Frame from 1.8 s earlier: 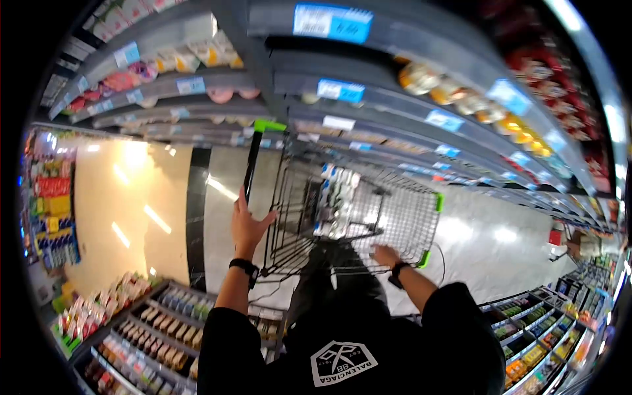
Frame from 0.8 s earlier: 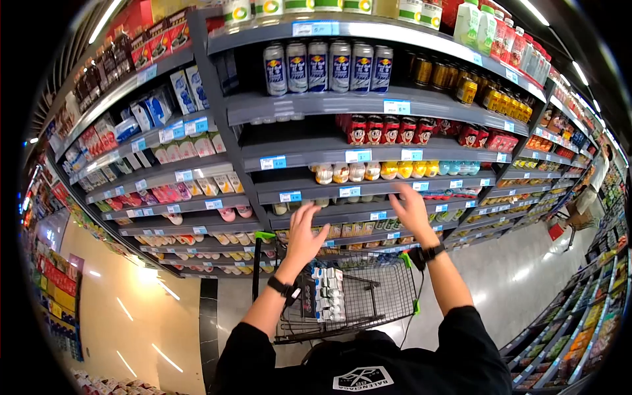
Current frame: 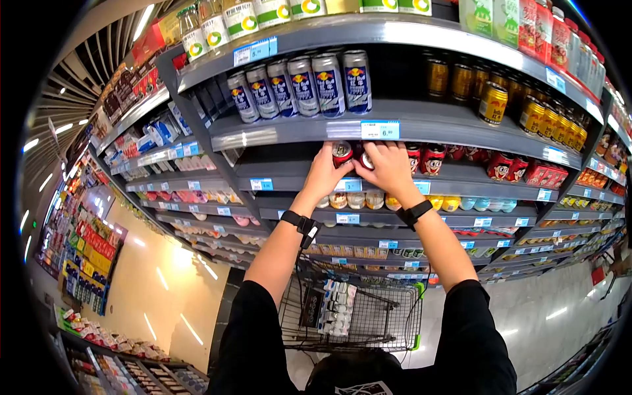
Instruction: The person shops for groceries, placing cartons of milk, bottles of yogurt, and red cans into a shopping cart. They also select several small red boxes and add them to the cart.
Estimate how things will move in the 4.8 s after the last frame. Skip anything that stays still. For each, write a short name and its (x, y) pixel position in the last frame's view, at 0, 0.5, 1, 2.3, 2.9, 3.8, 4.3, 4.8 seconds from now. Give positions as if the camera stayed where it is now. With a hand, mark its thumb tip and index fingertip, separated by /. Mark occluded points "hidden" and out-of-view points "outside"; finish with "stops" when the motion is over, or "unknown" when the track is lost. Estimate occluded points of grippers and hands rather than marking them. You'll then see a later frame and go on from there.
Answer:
red can with cartoon face: (342, 154) (329, 307) (347, 352) (366, 295) stops
red can with cartoon face: (368, 158) (369, 275) (372, 296) (370, 287) stops
red can with cartoon face: (387, 158) (387, 158) (387, 158) (387, 158) (387, 158) (377, 165) (326, 319) (324, 329)
red can with cartoon face: (412, 158) (412, 158) (412, 158) (412, 158) (412, 158) (409, 169) (382, 308) (366, 306)
left hand: (352, 162)/(339, 134) (334, 296)/(320, 288) (345, 337)/(339, 334) (339, 333)/(335, 334) (347, 300)/(345, 291) (385, 170)/(370, 149) (333, 317)/(322, 310) (330, 332)/(320, 324)
right hand: (357, 158)/(369, 147) (361, 270)/(373, 261) (360, 296)/(369, 290) (355, 302)/(358, 299) (407, 243)/(408, 236) (400, 176)/(399, 157) (371, 299)/(383, 299) (352, 304)/(364, 297)

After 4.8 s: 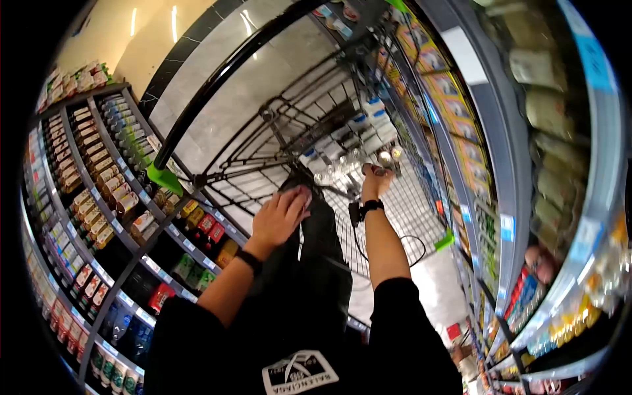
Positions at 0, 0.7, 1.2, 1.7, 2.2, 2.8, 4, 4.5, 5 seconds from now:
shopping cart with green corners: (346, 158) (346, 158) (346, 158) (346, 158) (346, 158) (346, 158) (356, 185) (364, 185) (369, 212)
red can with cartoon face: (301, 197) (305, 209) (343, 203) (371, 185) stops
red can with cartoon face: hidden hidden hidden hidden hidden hidden (360, 192) (365, 173) (365, 173)
left hand: (306, 212)/(302, 191) (309, 213)/(309, 196) (315, 220)/(315, 193) (320, 227)/(321, 209) (313, 229)/(310, 208) (360, 317)/(372, 298) (252, 119)/(233, 125) (256, 121)/(234, 121) (258, 193)/(254, 138)
right hand: (365, 161)/(384, 164) (328, 207)/(328, 191) (332, 200)/(346, 189) (362, 195)/(381, 191) (488, 337)/(492, 334) unknown

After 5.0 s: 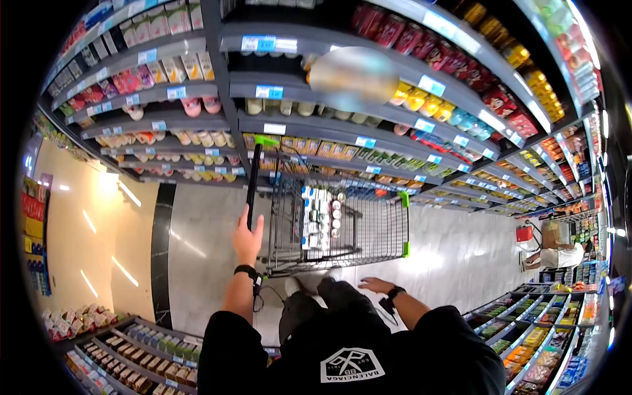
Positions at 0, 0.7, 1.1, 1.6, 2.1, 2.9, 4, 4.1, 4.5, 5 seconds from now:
shopping cart with green corners: (334, 222) (360, 230) (373, 236) (381, 236) (384, 237) (383, 233) (368, 227) stops
red can with cartoon face: (506, 108) (506, 108) (506, 108) (506, 108) (506, 108) (506, 108) (519, 118) (522, 142) (450, 236) (430, 236)
red can with cartoon face: (496, 100) (496, 100) (496, 100) (496, 100) (496, 100) (496, 100) (496, 100) (496, 100) (486, 91) (445, 214)
left hand: (262, 216)/(247, 204) (309, 236)/(295, 218) (347, 247)/(336, 234) (351, 259)/(343, 260) (348, 261)/(348, 257) (344, 255)/(342, 252) (503, 129)/(505, 109) (503, 120)/(503, 96) (498, 104)/(485, 89) (453, 221)/(446, 202)
right hand: (356, 286)/(359, 279) (422, 293)/(421, 290) (436, 289)/(432, 289) (431, 279)/(429, 279) (424, 287)/(422, 287) (425, 281)/(424, 281) (515, 117)/(529, 115) (518, 141)/(531, 138) (452, 234)/(456, 229) (431, 232)/(435, 231)

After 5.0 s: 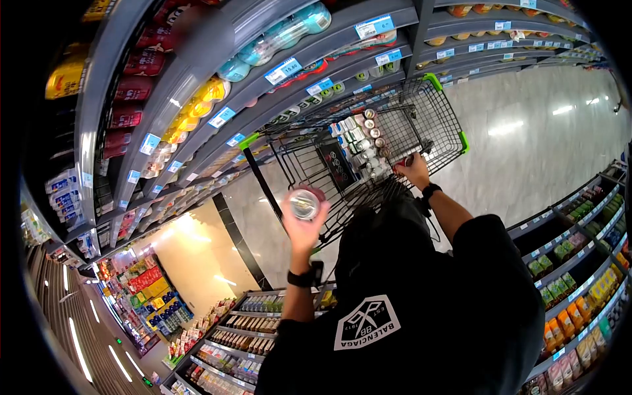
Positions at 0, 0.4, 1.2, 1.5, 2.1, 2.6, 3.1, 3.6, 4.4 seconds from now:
shopping cart with green corners: (360, 156) (360, 156) (360, 156) (360, 156) (364, 154) (367, 150) (363, 152) (365, 165) (373, 159)
red can with cartoon face: (305, 203) (358, 245) (349, 211) (363, 153) (380, 114) stops
left hand: (326, 204)/(301, 186) (366, 250)/(355, 233) (364, 213)/(346, 201) (309, 196)/(300, 188) (284, 205)/(287, 213) (284, 208)/(286, 213) (307, 236)/(300, 234) (312, 251)/(317, 251) (333, 191)/(299, 182)
right hand: (396, 164)/(410, 156) (385, 156)/(397, 157) (349, 210)/(344, 202) (353, 160)/(361, 146) (374, 120)/(385, 109) (405, 206)/(407, 197) (477, 275)/(477, 271) (445, 223)/(446, 213) (452, 173)/(446, 155)

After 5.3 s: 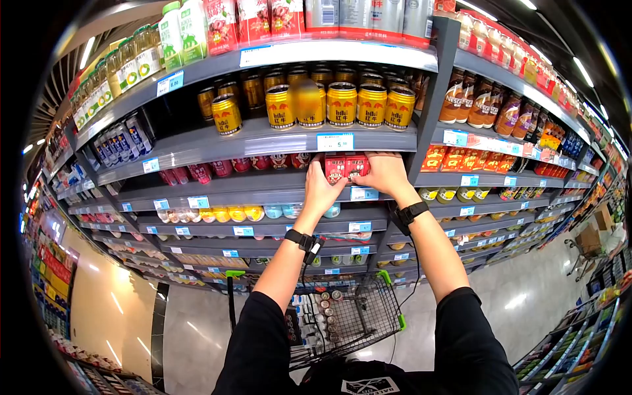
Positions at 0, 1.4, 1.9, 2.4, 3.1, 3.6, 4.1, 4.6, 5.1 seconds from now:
shopping cart with green corners: (331, 318) (331, 318) (319, 319) (313, 318) (319, 315) (332, 327) (356, 336) (385, 332) (398, 330)
red multipack of milk cartons: (348, 167) (335, 334) (362, 326) (352, 318) (408, 318) stops
left hand: (345, 176)/(324, 153) (331, 336)/(320, 315) (242, 326)/(230, 323) (244, 324)/(239, 324) (243, 324)/(236, 325) (250, 330)/(245, 328) (280, 345)/(275, 340) (315, 335)/(307, 332) (331, 328)/(323, 326)
right hand: (355, 177)/(362, 147) (336, 346)/(335, 322) (347, 319)/(357, 315) (337, 315)/(346, 307) (346, 354)/(351, 354) (367, 372)/(366, 359) outside (445, 378)/(448, 371) (460, 363)/(460, 361)

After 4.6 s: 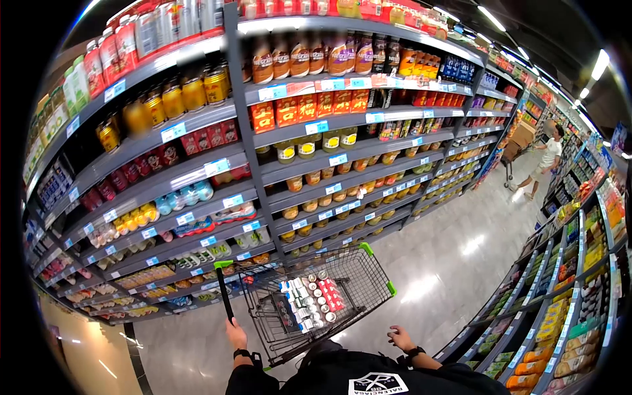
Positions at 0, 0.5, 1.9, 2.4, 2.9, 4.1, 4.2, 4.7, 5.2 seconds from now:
shopping cart with green corners: (311, 301) (323, 295) (318, 282) stops
small red-orange box: (263, 118) (263, 118) (264, 117) (263, 115) (293, 178) (355, 330) (354, 325) (340, 292) (341, 265)
small red-orange box: (286, 112) (286, 112) (284, 113) (288, 117) (334, 198) (338, 259) stops
left hand: (233, 315)/(229, 315) (242, 304)/(238, 305) (279, 125)/(255, 103) (270, 127)/(259, 107) (297, 184)/(286, 171) (361, 329)/(350, 331) (360, 325)/(349, 328) (346, 290)/(338, 296) (354, 299)/(350, 302)
right hand: (388, 333)/(390, 325) (399, 314)/(401, 312) (295, 116)/(296, 96) (297, 121)/(299, 101) (338, 198)/(341, 188) (342, 263)/(344, 261) (342, 269)/(343, 268) (348, 291)/(340, 286) (345, 267)/(344, 258)

